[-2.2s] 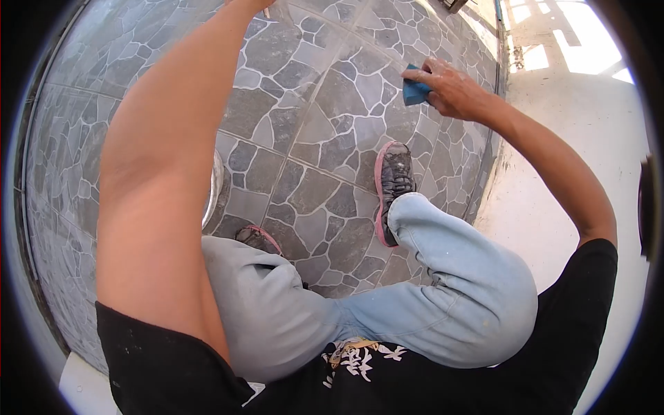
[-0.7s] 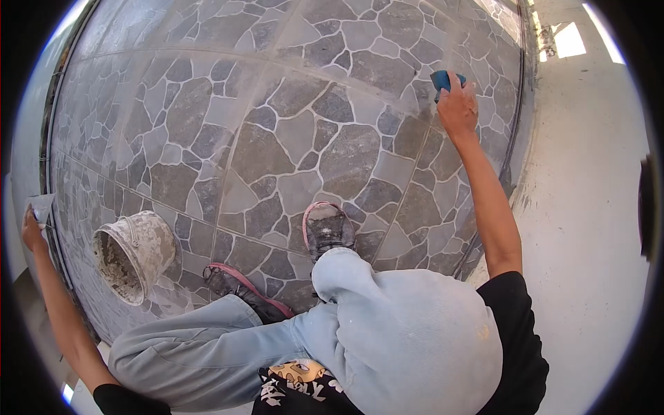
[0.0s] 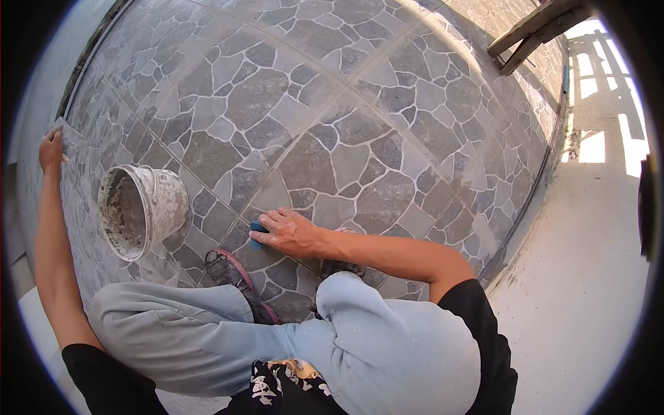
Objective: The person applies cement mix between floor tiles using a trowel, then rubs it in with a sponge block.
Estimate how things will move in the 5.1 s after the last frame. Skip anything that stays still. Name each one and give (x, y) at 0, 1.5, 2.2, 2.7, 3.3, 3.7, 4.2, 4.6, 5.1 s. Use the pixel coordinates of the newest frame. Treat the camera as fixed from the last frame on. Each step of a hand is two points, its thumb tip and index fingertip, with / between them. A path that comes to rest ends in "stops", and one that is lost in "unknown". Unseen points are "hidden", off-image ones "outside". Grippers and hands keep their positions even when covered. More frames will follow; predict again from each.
blue sponge block: (258, 232) (369, 19) (345, 75) (331, 98) (338, 84) (351, 73) (310, 112) (287, 143) (251, 177)
flat metal trowel with wooden handle: (65, 136) (54, 199) (56, 190) (64, 193) (69, 179) (68, 180) (66, 155) (64, 179) (63, 168)
left hand: (55, 133)/(56, 128) (50, 193)/(50, 190) (54, 184)/(56, 181) (58, 188)/(60, 184) (63, 174)/(65, 170) (62, 175)/(63, 169) (64, 152)/(65, 147) (60, 175)/(61, 169) (57, 167)/(57, 161)
right hand: (277, 222)/(258, 218) (364, 28)/(368, 24) (345, 89)/(337, 75) (338, 102)/(334, 93) (340, 94)/(335, 81) (347, 80)/(346, 70) (308, 125)/(304, 114) (291, 153)/(287, 145) (266, 175)/(256, 165)

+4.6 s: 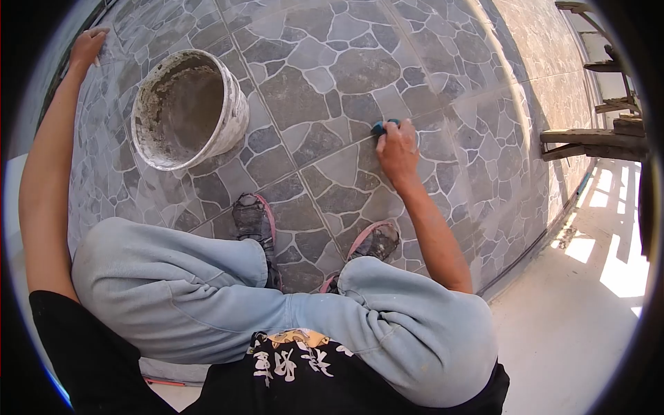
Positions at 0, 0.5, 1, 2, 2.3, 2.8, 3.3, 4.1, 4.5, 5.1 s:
blue sponge block: (383, 129) (336, 141) (306, 141) (185, 117) (203, 117) (185, 98) (179, 106) (166, 123) (438, 103) (446, 104)
flat metal trowel with wooden handle: (104, 41) (109, 28) (114, 28) hidden hidden hidden hidden outside (153, 13) (124, 24)
left hand: (102, 34)/(106, 30) (105, 24)/(108, 18) (114, 18)/(118, 15) outside outside outside outside outside (150, 6)/(158, 1) (126, 15)/(131, 8)
right hand: (382, 139)/(382, 131) (352, 146)/(348, 133) (334, 137)/(327, 124) (186, 129)/(185, 99) (211, 126)/(209, 110) (194, 112)/(192, 101) (151, 119)/(149, 97) (175, 122)/(173, 103) (438, 104)/(444, 76) (436, 109)/(450, 100)

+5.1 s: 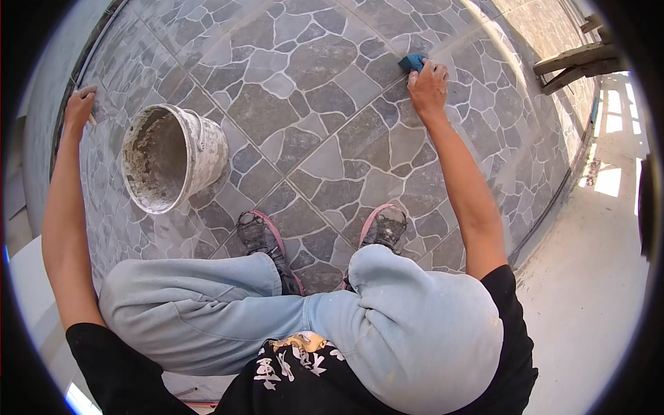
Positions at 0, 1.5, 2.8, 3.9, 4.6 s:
blue sponge block: (412, 64) (341, 44) (437, 86) (514, 192) (496, 189)
flat metal trowel with wooden handle: (92, 101) (94, 106) (102, 58) (78, 111) (83, 130)
left hand: (91, 93)/(93, 85) (92, 99)/(94, 92) (101, 53)/(105, 47) (78, 95)/(82, 90) (84, 105)/(86, 100)
right hand: (404, 73)/(414, 59) (347, 60)/(342, 49) (433, 102)/(434, 89) (516, 199)/(522, 181) (497, 196)/(496, 187)

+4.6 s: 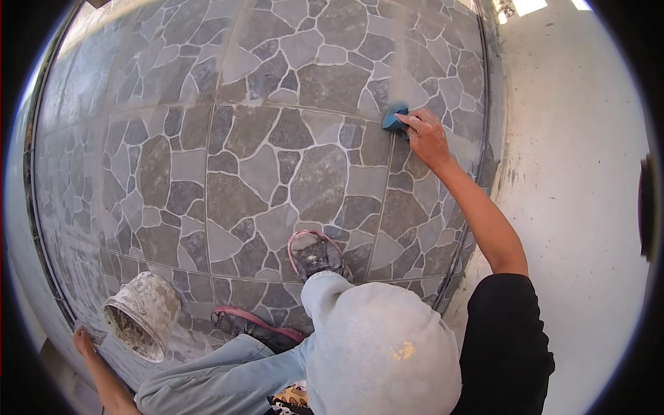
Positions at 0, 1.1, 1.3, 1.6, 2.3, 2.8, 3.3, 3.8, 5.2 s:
blue sponge block: (395, 118) (198, 99) (312, 103) (356, 131) (401, 141) (415, 125) (277, 122) (396, 41) (386, 18)
flat metal trowel with wooden handle: (91, 335) (68, 281) (75, 300) (100, 360) (94, 353) (77, 306) (73, 307) (76, 308) (88, 341)
left hand: (78, 322)/(76, 317) (58, 280)/(57, 273) (66, 296)/(65, 290) (89, 354)/(89, 350) (81, 344)/(79, 339) (66, 298)/(66, 292) (66, 310)/(65, 303) (66, 306)/(65, 299) (78, 338)/(76, 333)
right hand: (403, 124)/(393, 116) (215, 100)/(207, 98) (330, 112)/(316, 103) (371, 137)/(355, 126) (406, 147)/(396, 130) (414, 134)/(410, 123) (300, 133)/(291, 121) (401, 48)/(399, 37) (396, 22)/outside

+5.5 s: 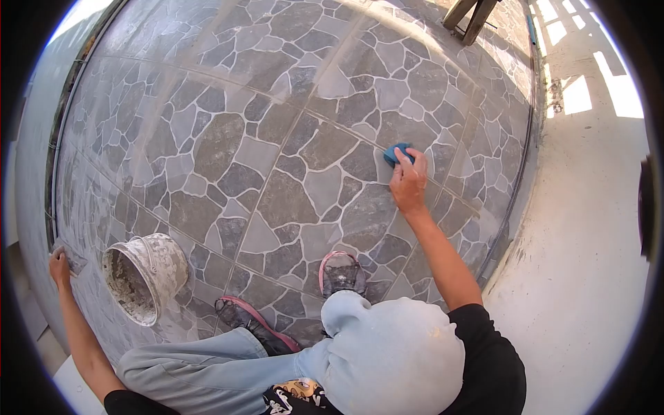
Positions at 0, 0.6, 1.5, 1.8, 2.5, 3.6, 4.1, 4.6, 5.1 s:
blue sponge block: (397, 156) (476, 209) (328, 125) (207, 79) (378, 99) (224, 90) (261, 96) (195, 72) (177, 69)
flat metal trowel with wooden handle: (68, 257) (131, 121) (30, 230) (30, 223) (251, 167) (281, 178) stops
left hand: (60, 251)/(60, 245) (120, 110)/(123, 103) (21, 221)/(21, 213) (18, 211)/(18, 203) (232, 163)/(239, 154) (279, 198)/(283, 182) (277, 195)/(280, 180) stops
right hand: (397, 164)/(395, 147) (477, 204)/(478, 191) (333, 121)/(313, 112) (221, 76)/(210, 75) (393, 103)/(372, 86) (238, 86)/(220, 85) (263, 95)/(249, 89) (196, 73)/(190, 73) (183, 67)/(179, 68)

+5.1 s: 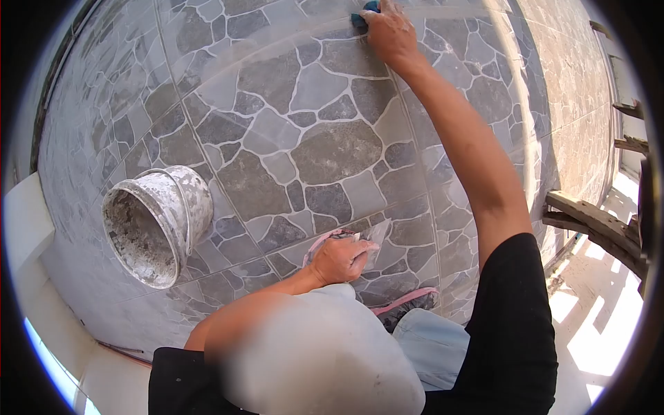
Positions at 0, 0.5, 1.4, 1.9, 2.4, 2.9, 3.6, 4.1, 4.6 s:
blue sponge block: (363, 17) (426, 167) (443, 204) (380, 47) (444, 230) (470, 184) (528, 144) (534, 139) (530, 149)
flat metal trowel with wooden handle: (373, 241) (367, 254) (376, 246) (371, 247) (377, 253) (380, 244) stops
right hand: (373, 23)/(364, 16) (427, 175)/(418, 160) (446, 217)/(447, 198) (397, 65)/(382, 47) (448, 242)/(450, 225) (489, 185)/(497, 170) (524, 153)/(527, 143) (532, 149)/(534, 139) (530, 153)/(529, 144)

